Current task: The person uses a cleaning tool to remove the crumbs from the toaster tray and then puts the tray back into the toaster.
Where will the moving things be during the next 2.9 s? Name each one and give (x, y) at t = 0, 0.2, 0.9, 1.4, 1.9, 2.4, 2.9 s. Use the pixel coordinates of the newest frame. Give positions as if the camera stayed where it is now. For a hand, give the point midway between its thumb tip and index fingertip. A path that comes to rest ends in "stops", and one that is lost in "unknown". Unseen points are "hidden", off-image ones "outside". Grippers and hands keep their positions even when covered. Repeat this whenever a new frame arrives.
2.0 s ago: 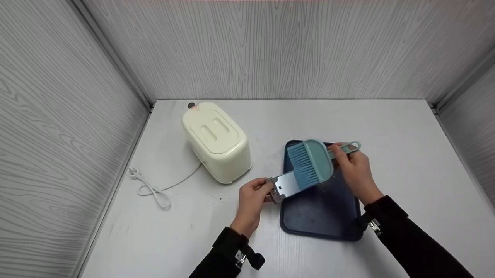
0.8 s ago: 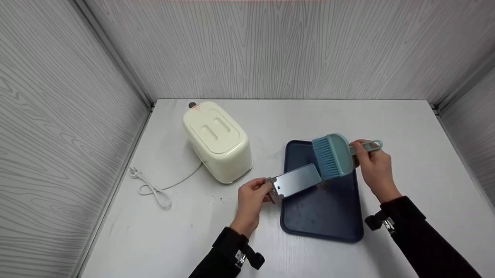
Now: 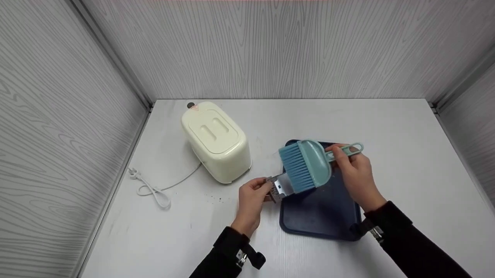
teal hand brush: (316, 162) (310, 165) (306, 172) (320, 166) (337, 162) (346, 159) (344, 153)
metal crumb tray: (285, 185) (280, 187) (276, 189) (288, 184) (292, 181) stops
right hand: (327, 146) (321, 149) (314, 155) (328, 151) (345, 147) (355, 146) (354, 140)

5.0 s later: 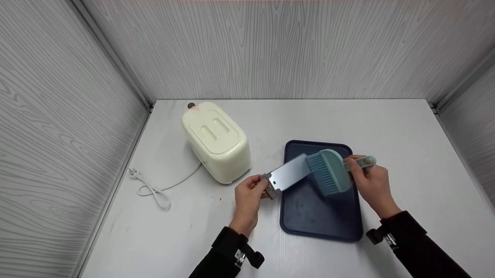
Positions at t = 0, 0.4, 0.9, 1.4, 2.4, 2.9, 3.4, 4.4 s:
teal hand brush: (336, 170) (344, 169) (362, 155) (378, 155) (388, 162) (386, 163) stops
right hand: (345, 157) (353, 154) (379, 145) (395, 153) (401, 161) (397, 165) (395, 171) (393, 178)

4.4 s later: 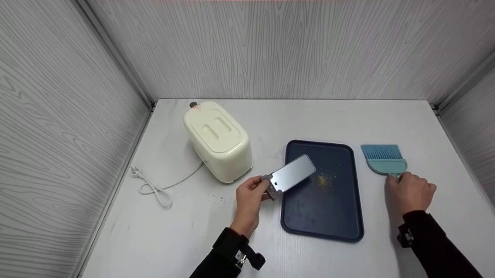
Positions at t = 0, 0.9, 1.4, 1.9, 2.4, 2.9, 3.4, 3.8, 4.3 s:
metal crumb tray: (291, 175) (291, 174) (291, 172) (291, 172) (293, 171) (294, 170) (295, 168) stops
left hand: (265, 177) (266, 176) (266, 175) (268, 175) (270, 176) (272, 176) (273, 175) (275, 176) (276, 179)
right hand: (394, 179) (396, 172) (375, 160) (330, 166) (298, 182) (286, 188) stops

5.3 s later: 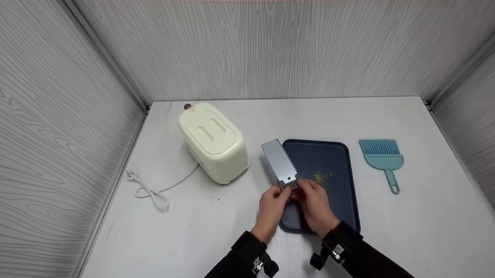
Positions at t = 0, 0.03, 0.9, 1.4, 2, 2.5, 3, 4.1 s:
left hand: (286, 189) (286, 189) (290, 189) (282, 186) (221, 144) (180, 133) (184, 136) (190, 132)
right hand: (293, 176) (294, 176) (295, 174) (300, 171) (306, 171) (306, 171) stops

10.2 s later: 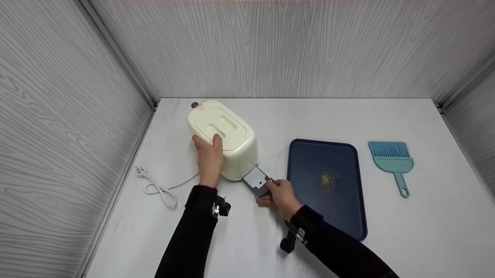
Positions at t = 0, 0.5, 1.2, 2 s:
right hand: (264, 180) (261, 178) (256, 174) (254, 171)

